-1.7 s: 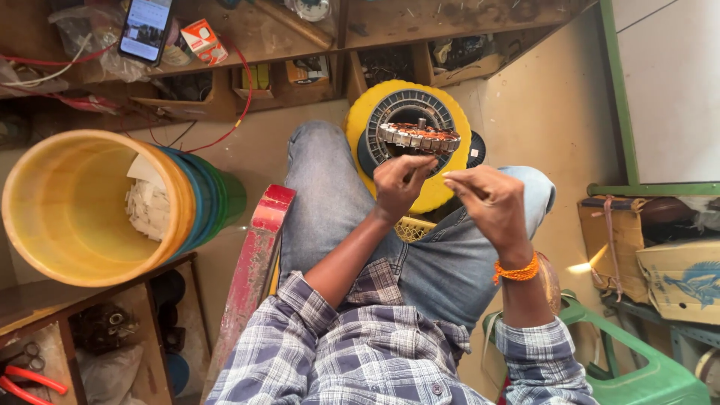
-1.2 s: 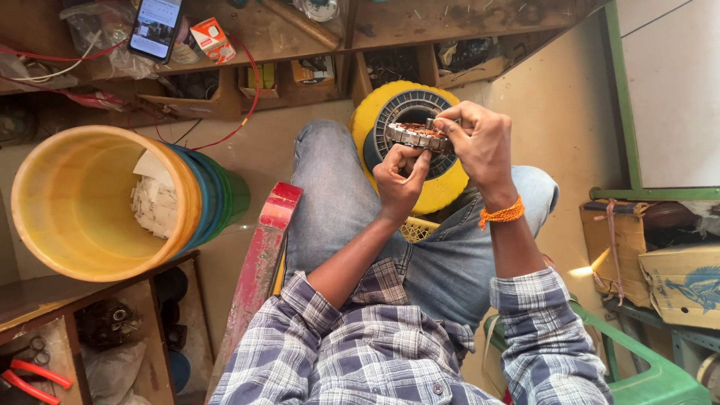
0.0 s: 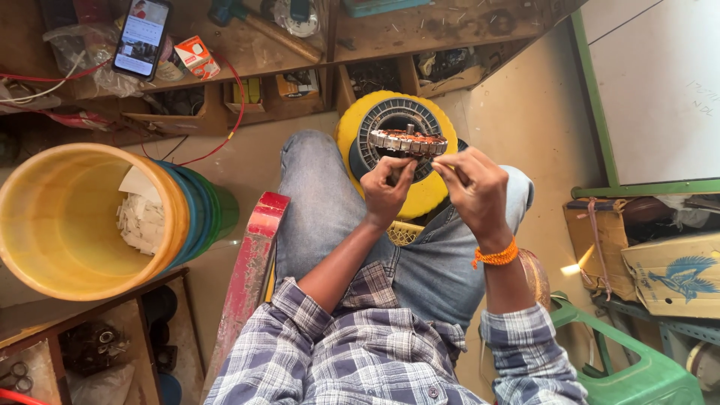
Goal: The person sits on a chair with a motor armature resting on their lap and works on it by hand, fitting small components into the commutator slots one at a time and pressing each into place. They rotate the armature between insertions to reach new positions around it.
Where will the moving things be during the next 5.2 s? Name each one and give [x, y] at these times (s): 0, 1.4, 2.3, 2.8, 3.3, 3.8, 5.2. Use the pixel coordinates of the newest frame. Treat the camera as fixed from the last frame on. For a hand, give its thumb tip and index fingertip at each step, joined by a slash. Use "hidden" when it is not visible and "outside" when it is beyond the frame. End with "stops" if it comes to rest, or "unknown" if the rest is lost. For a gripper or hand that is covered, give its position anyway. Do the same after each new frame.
right hand: [437, 164]/[441, 160] [435, 184]/[438, 181] [443, 139]/[447, 140] [441, 124]/[446, 127] [446, 157]/[450, 158] [442, 113]/[448, 116] [437, 151]/[442, 148]

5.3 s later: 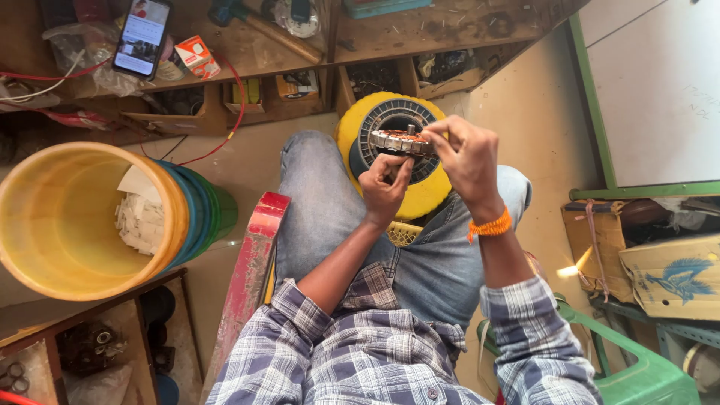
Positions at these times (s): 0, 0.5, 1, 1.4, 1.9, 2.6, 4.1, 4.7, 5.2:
left hand: [410, 161]/[407, 162] [417, 162]/[414, 161] [430, 174]/[429, 166] [413, 160]/[409, 162] [413, 159]/[409, 161] [427, 171]/[424, 166] [424, 172]/[427, 162] [414, 166]/[408, 168] [412, 159]/[410, 160]
right hand: [428, 131]/[431, 130] [453, 154]/[456, 153] [431, 186]/[434, 183] [431, 148]/[436, 145] [441, 139]/[444, 138] [429, 186]/[432, 186] [429, 181]/[432, 181] [437, 165]/[439, 159] [430, 127]/[431, 123]

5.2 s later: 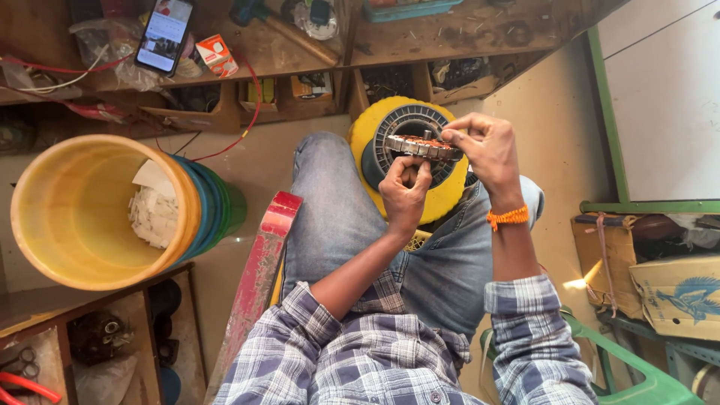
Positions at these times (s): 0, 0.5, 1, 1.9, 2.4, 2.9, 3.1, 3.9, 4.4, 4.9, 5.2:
left hand: [427, 164]/[424, 166] [434, 174]/[442, 163] [428, 166]/[423, 169] [422, 164]/[418, 167] [436, 173]/[433, 171] [420, 163]/[415, 168] [421, 162]/[416, 167] [444, 181]/[440, 176] [422, 163]/[418, 168] [425, 166]/[422, 168] [431, 174]/[429, 166]
right hand: [447, 134]/[448, 130] [442, 174]/[447, 173] [460, 167]/[463, 164] [443, 172]/[445, 171] [451, 198]/[454, 194] [438, 120]/[441, 119] [451, 132]/[453, 131] [445, 200]/[449, 196] [440, 135]/[442, 130] [451, 157]/[455, 158] [438, 180]/[443, 181]

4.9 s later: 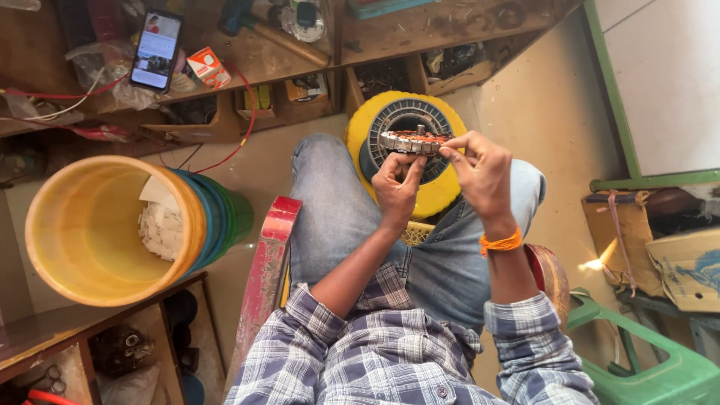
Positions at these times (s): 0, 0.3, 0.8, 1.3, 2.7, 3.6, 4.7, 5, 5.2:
right hand: [445, 148]/[450, 149] [435, 172]/[440, 173] [466, 158]/[470, 156] [443, 114]/[446, 112] [452, 157]/[456, 154] [431, 166]/[433, 165] [443, 124]/[444, 121] [445, 160]/[449, 157] [434, 169]/[437, 168]

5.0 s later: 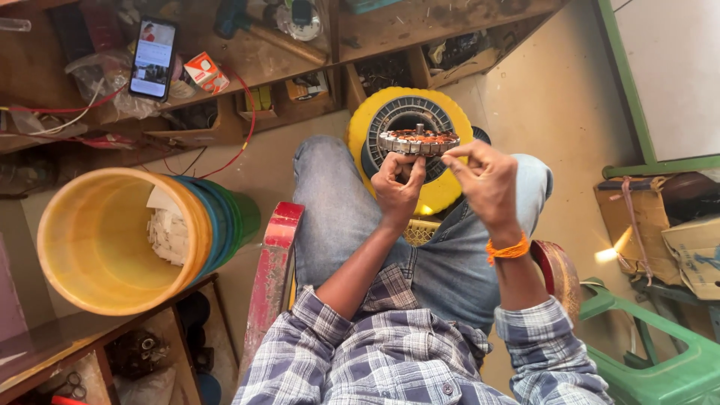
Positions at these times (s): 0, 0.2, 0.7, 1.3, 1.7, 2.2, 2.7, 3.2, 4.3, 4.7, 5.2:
left hand: [421, 160]/[417, 164] [422, 159]/[417, 158] [429, 165]/[424, 165] [417, 156]/[411, 162] [433, 169]/[427, 162] [427, 163]/[423, 161] [419, 160]/[414, 166] [431, 166]/[422, 160] [414, 162]/[427, 136] [421, 161]/[429, 133] [427, 164]/[434, 148]
right hand: [448, 160]/[452, 157] [436, 170]/[439, 169] [447, 180]/[450, 174] [440, 122]/[443, 121] [438, 162]/[444, 163] [458, 181]/[464, 180] [427, 124]/[427, 122] [453, 152]/[457, 150] [454, 125]/[463, 127] [454, 161]/[460, 159] [432, 180]/[434, 180]

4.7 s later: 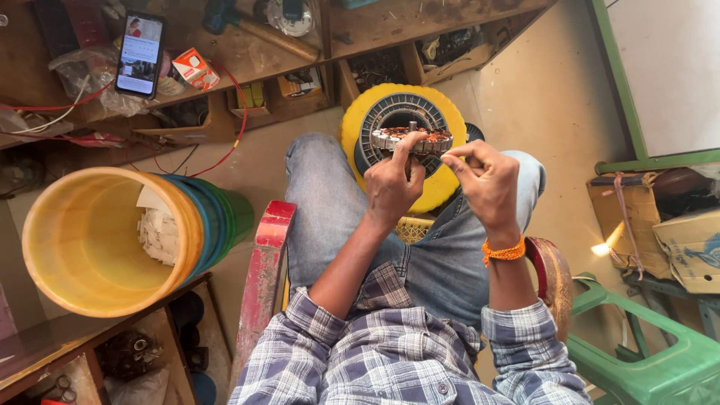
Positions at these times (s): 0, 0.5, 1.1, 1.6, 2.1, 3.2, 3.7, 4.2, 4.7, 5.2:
left hand: [413, 158]/[421, 130] [420, 161]/[426, 145] [410, 159]/[407, 161] [415, 158]/[411, 161] [416, 160]/[410, 155] [425, 165]/[420, 164] [416, 156]/[413, 162] [417, 159]/[413, 156] [423, 165]/[419, 160] [408, 154]/[407, 161]
right hand: [447, 157]/[453, 156] [424, 177]/[426, 177] [441, 144]/[445, 143] [449, 126]/[453, 123] [426, 177]/[428, 174] [449, 173]/[453, 169] [431, 117]/[433, 112] [430, 164]/[435, 165] [443, 193]/[445, 191] [422, 113]/[426, 112]

